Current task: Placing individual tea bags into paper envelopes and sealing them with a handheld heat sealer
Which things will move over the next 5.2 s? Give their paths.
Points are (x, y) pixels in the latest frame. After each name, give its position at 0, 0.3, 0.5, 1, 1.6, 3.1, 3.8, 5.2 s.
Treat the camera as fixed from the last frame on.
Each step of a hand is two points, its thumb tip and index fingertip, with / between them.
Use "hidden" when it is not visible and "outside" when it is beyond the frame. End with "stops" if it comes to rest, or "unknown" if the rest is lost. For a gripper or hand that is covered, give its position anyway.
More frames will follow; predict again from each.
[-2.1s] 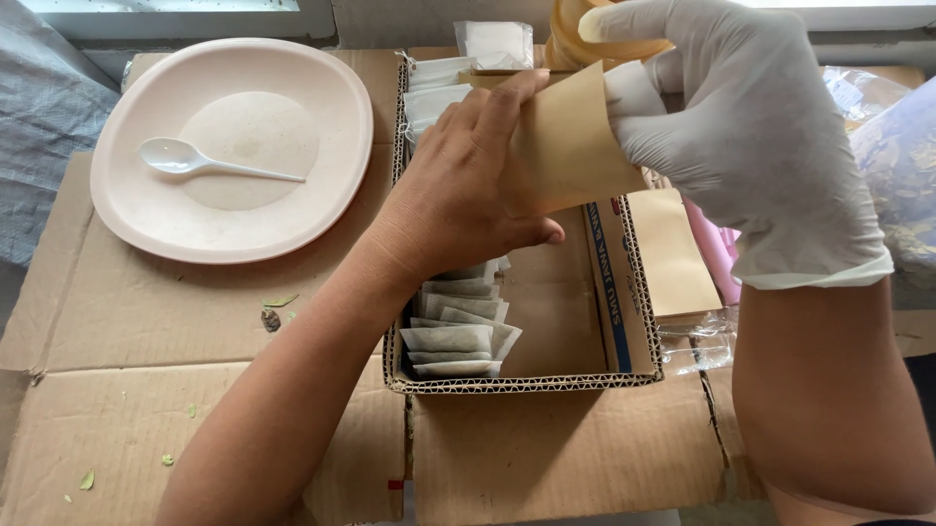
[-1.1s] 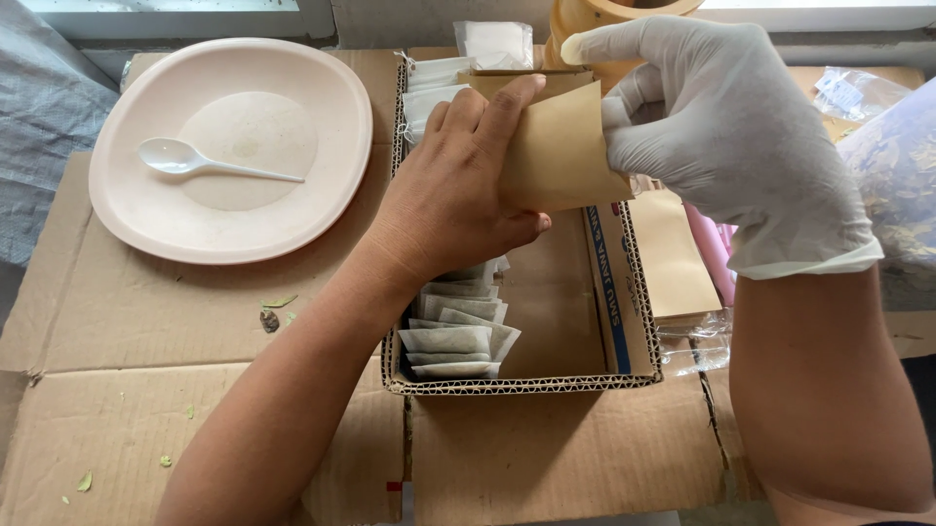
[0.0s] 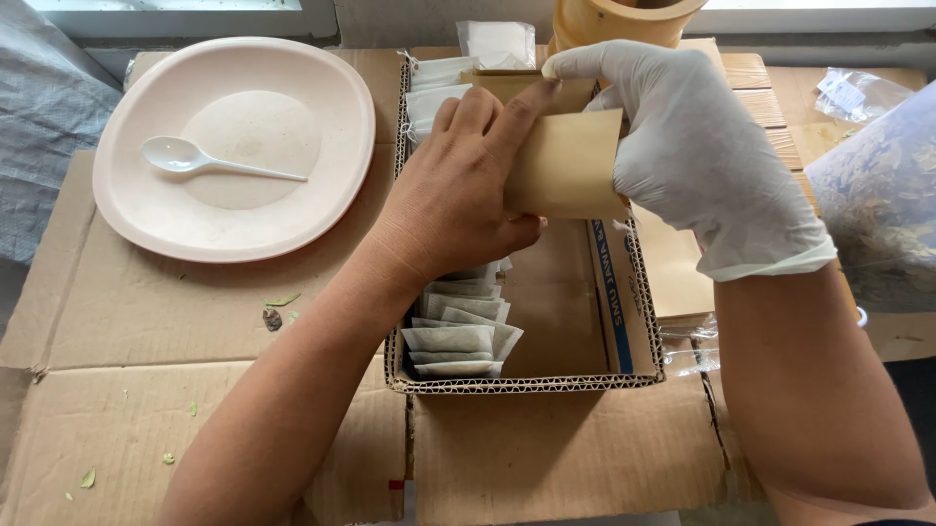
brown paper envelope: (559, 165) (557, 158) (560, 153) (560, 160) (559, 158) (530, 139) (542, 158) (538, 150)
left hand: (535, 225)/(548, 78) (540, 225)/(542, 83) (543, 223)/(542, 82) (542, 228)/(541, 85) (546, 233)/(540, 86) (558, 202)/(521, 56) (554, 218)/(543, 73) (540, 135)/(521, 100)
right hand: (632, 157)/(542, 83) (629, 155)/(533, 88) (634, 147)/(561, 60) (613, 161)/(520, 103) (621, 134)/(551, 60) (595, 153)/(547, 75) (572, 144)/(555, 49) (577, 124)/(570, 39)

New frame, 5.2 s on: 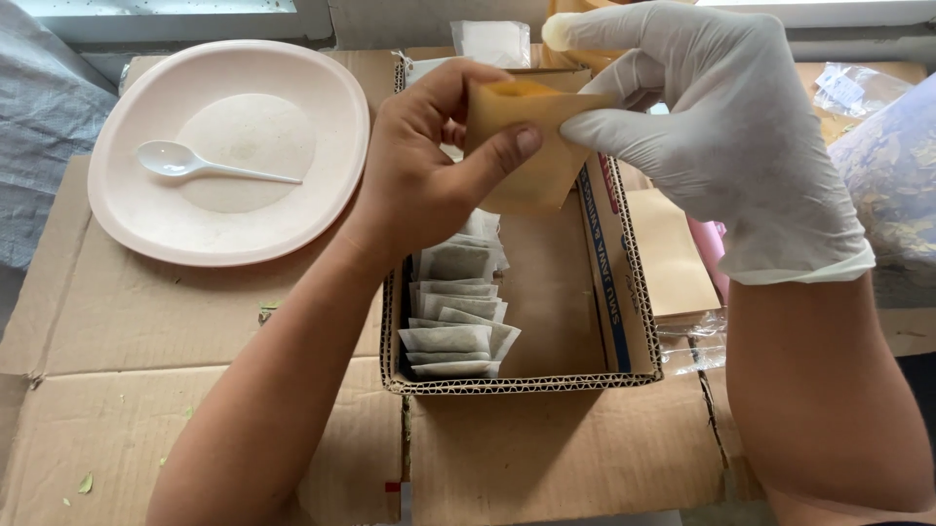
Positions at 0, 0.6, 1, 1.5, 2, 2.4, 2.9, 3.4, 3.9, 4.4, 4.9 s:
brown paper envelope: (529, 149) (541, 153) (546, 140) (545, 145) (545, 148) (531, 133) (532, 142) (524, 136) (532, 132) (533, 141) (532, 153)
left hand: (531, 134)/(512, 99) (520, 109)/(535, 115) (510, 103)/(534, 79) (525, 128)/(536, 128) (526, 139)/(527, 155) (510, 127)/(527, 128) (521, 137)/(539, 112) (514, 129)/(526, 124) (509, 129)/(527, 120) (493, 147)/(517, 147) (484, 153)/(515, 154)
right hand: (567, 122)/(559, 37) (586, 104)/(572, 10) (566, 64)/(568, 28) (584, 144)/(574, 109) (573, 152)/(555, 126) (532, 137)/(541, 127) (527, 150)/(584, 176) (536, 156)/(598, 172) (546, 134)/(597, 162) (542, 156)/(601, 182) (542, 171)/(573, 185)

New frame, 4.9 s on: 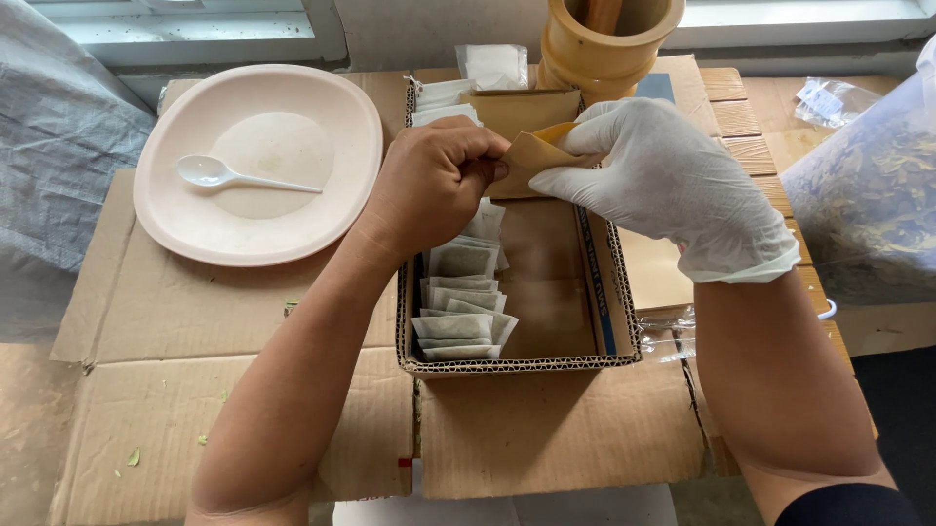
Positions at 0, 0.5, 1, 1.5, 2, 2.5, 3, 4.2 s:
brown paper envelope: (526, 165) (531, 152) (534, 161) (523, 167) (535, 175) (534, 183) (557, 162) (595, 164)
pink handheld heat sealer: (678, 241) (678, 241) (678, 241) (678, 241) (678, 241) (678, 241) (678, 241) (727, 175)
left hand: (485, 165)/(512, 166) (495, 159)/(507, 158) (524, 154)/(522, 112) (503, 120)/(503, 141) (516, 139)/(519, 114) (524, 170)/(490, 78) (532, 155)/(512, 93) (556, 168)/(538, 163)
right hand: (535, 180)/(562, 192) (550, 167)/(546, 155) (569, 128)/(553, 37) (559, 135)/(561, 56) (572, 129)/(570, 60) (566, 124)/(564, 70) (655, 126)/(628, 149) (721, 207)/(688, 199)

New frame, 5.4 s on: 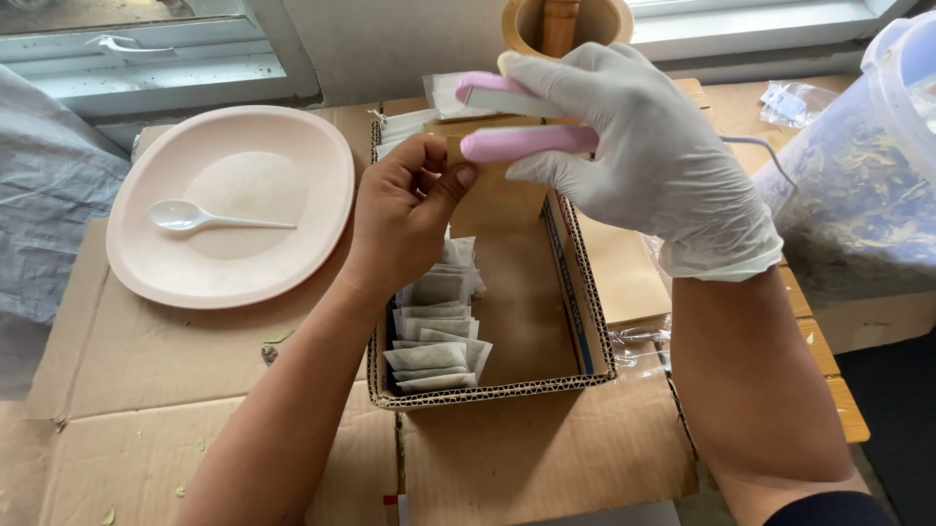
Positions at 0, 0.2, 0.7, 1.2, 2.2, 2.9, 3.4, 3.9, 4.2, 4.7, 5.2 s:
pink handheld heat sealer: (553, 126) (535, 141) (510, 151) (507, 169) (507, 142) (498, 146) stops
left hand: (470, 168)/(458, 181) (475, 166)/(465, 173) (471, 167)/(469, 165) (481, 176)/(461, 184) (474, 172)/(456, 183) (473, 175)/(452, 185) (478, 180)/(459, 184) (480, 184)/(464, 186) (485, 184)/(466, 167) (490, 201)/(477, 171) (489, 198)/(480, 172)
right hand: (508, 162)/(504, 72) (543, 157)/(488, 93) (503, 165)/(479, 115) (490, 171)/(476, 127) (507, 171)/(498, 135) (500, 173)/(490, 142) (514, 170)/(491, 140) (513, 173)/(503, 155) (504, 170)/(504, 162) (494, 170)/(511, 175) (473, 165)/(511, 188)

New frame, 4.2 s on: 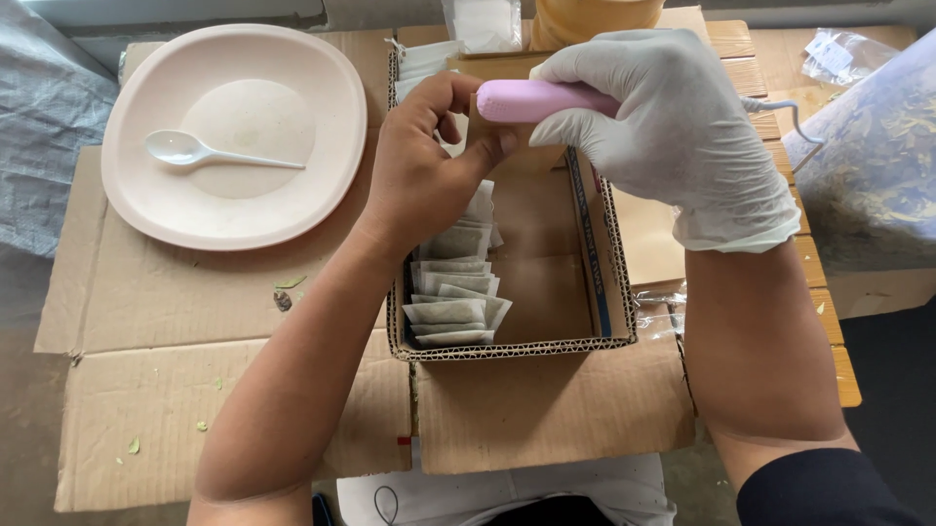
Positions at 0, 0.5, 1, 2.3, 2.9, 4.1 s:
left hand: (517, 132)/(497, 112) (519, 151)/(508, 117) (518, 148)/(511, 118) (517, 149)/(510, 122) (520, 149)/(510, 121) (521, 145)/(512, 130)
right hand: (541, 119)/(542, 109) (531, 118)/(549, 124) (510, 112)/(548, 139) (521, 124)/(548, 142) (522, 123)/(546, 140) (527, 128)/(529, 139)

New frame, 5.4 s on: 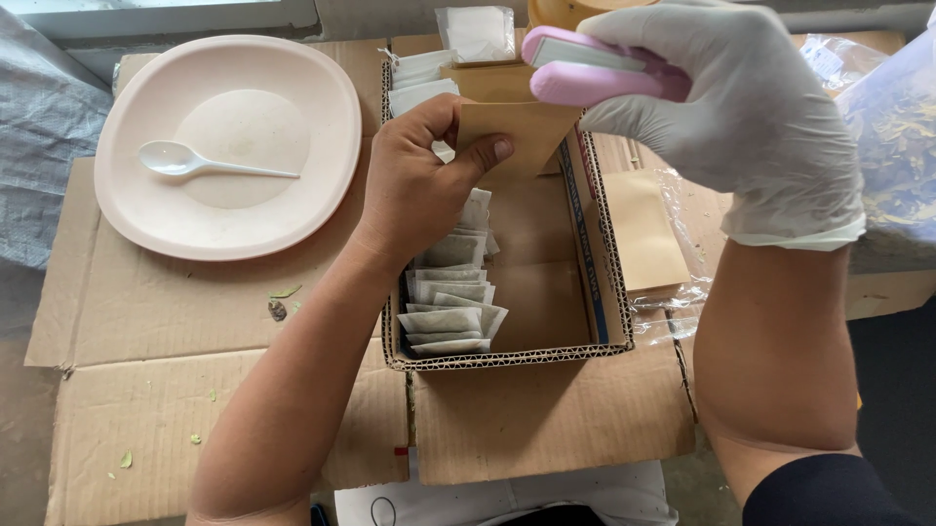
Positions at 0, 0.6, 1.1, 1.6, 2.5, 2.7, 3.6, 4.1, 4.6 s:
brown paper envelope: (515, 137) (520, 152) (524, 159) (523, 160) (522, 161) (522, 160) (518, 138) stops
pink handheld heat sealer: (614, 70) (577, 114) (567, 118) (566, 120) (561, 118) (561, 117) (560, 91) stops
left hand: (505, 142)/(495, 139) (513, 150)/(504, 141) (521, 154)/(499, 128) (523, 157)/(497, 123) (515, 158)/(497, 126) (517, 163)/(484, 118) (497, 137)/(473, 121) (495, 129)/(489, 128) (495, 134)/(493, 128)
right hand: (554, 95)/(604, 97) (573, 134)/(546, 110) (556, 143)/(534, 113) (550, 147)/(530, 111) (547, 137)/(527, 115) (547, 132)/(526, 114) (529, 108)/(528, 88) (516, 109)/(526, 101) (510, 106)/(547, 123)

